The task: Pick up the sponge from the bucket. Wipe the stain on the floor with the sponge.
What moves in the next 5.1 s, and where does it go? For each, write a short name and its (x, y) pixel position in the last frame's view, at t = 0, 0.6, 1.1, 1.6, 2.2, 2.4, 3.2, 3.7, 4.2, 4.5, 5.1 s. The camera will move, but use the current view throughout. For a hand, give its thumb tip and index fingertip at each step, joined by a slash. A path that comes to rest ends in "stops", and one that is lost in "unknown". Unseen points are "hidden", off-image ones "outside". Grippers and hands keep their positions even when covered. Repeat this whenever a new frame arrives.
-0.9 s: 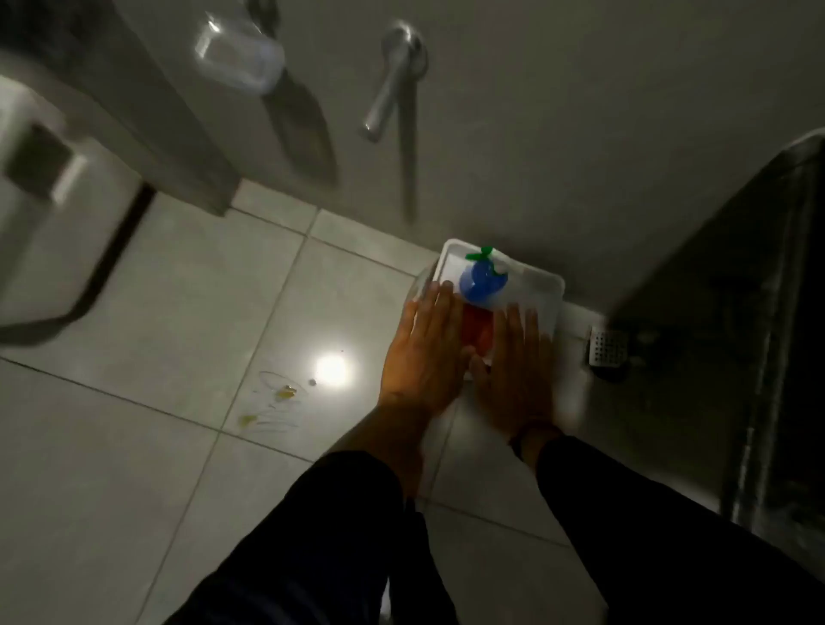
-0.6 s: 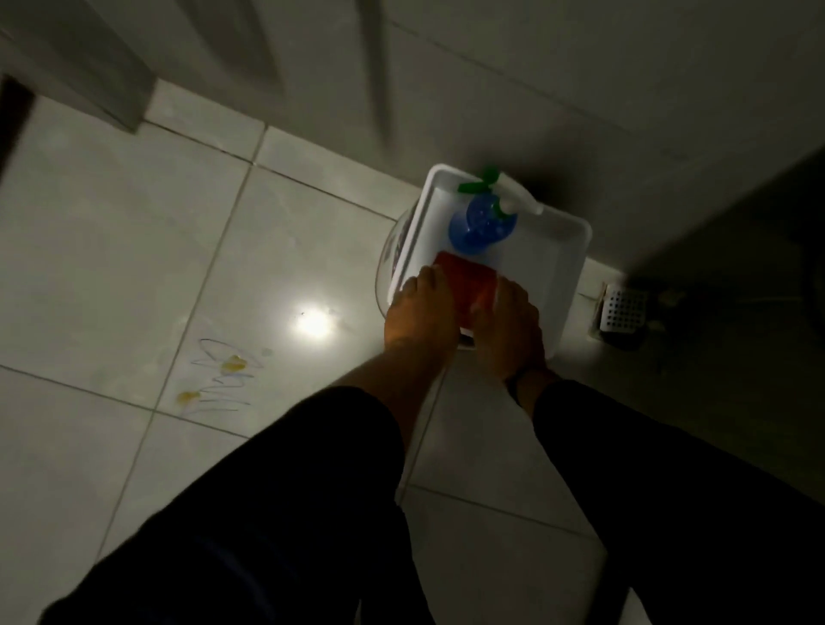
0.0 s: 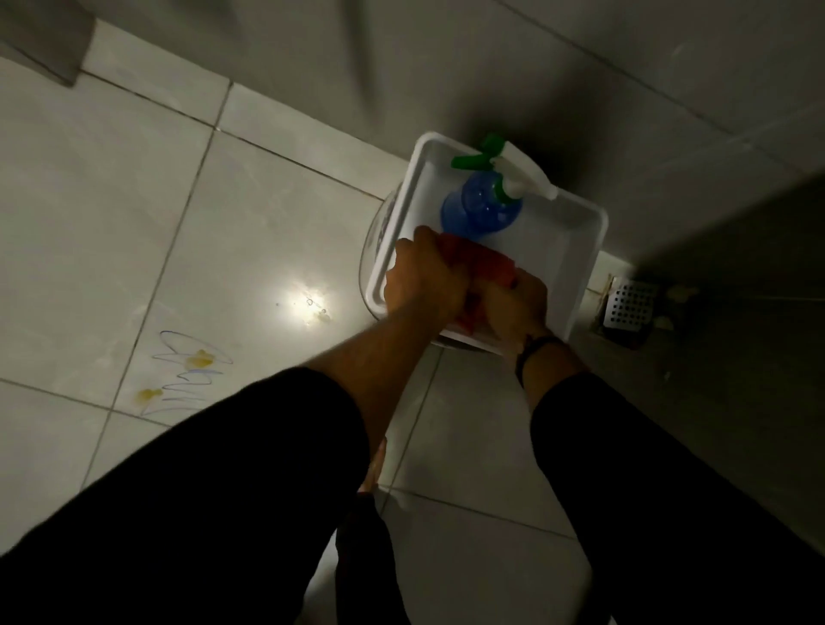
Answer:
red sponge cloth: (474, 277) (236, 458) (216, 328) (197, 322) (198, 436) (164, 388) (199, 384) (114, 389) (146, 411) (251, 429) (235, 455)
left hand: (460, 256)/(439, 244) (202, 449)/(197, 409) (129, 478)/(89, 471) (139, 461)/(99, 455) stops
right hand: (465, 276)/(472, 270) (208, 451)/(204, 428) (220, 331)/(210, 305) (198, 336)/(190, 292) (215, 449)/(186, 422) (166, 404)/(141, 369) (216, 400)/(204, 367) (129, 403)/(99, 369) (168, 433)/(143, 405) (248, 431)/(245, 404) (252, 477)/(217, 454)

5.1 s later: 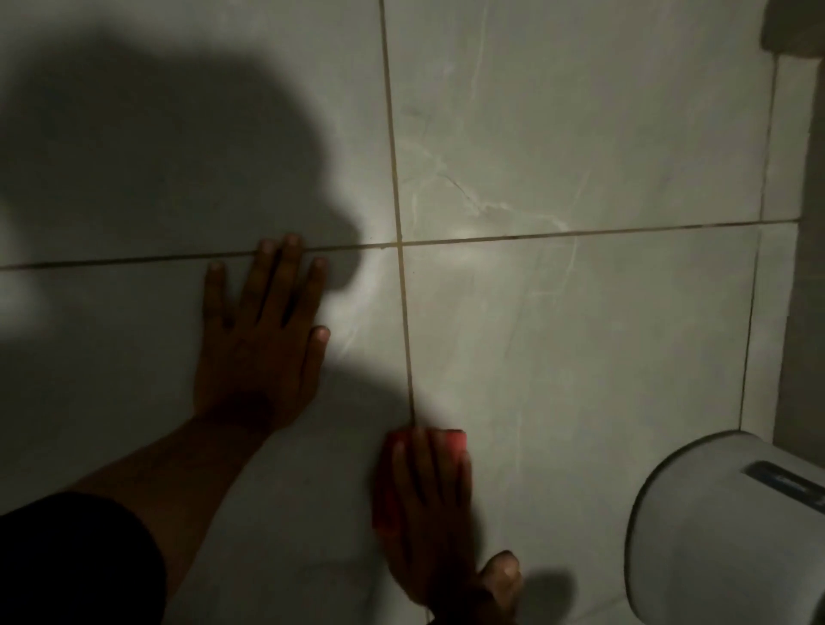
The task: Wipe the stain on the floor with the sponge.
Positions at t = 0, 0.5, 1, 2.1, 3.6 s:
red sponge cloth: (419, 478) (444, 418) (488, 430) (412, 321) outside
left hand: (315, 327)/(308, 256) (314, 326)/(306, 256) (315, 326)/(308, 257) (312, 327)/(302, 258) outside
right hand: (371, 509)/(391, 438) (408, 433)/(431, 383) (454, 439)/(478, 393) (400, 336)/(428, 274) outside

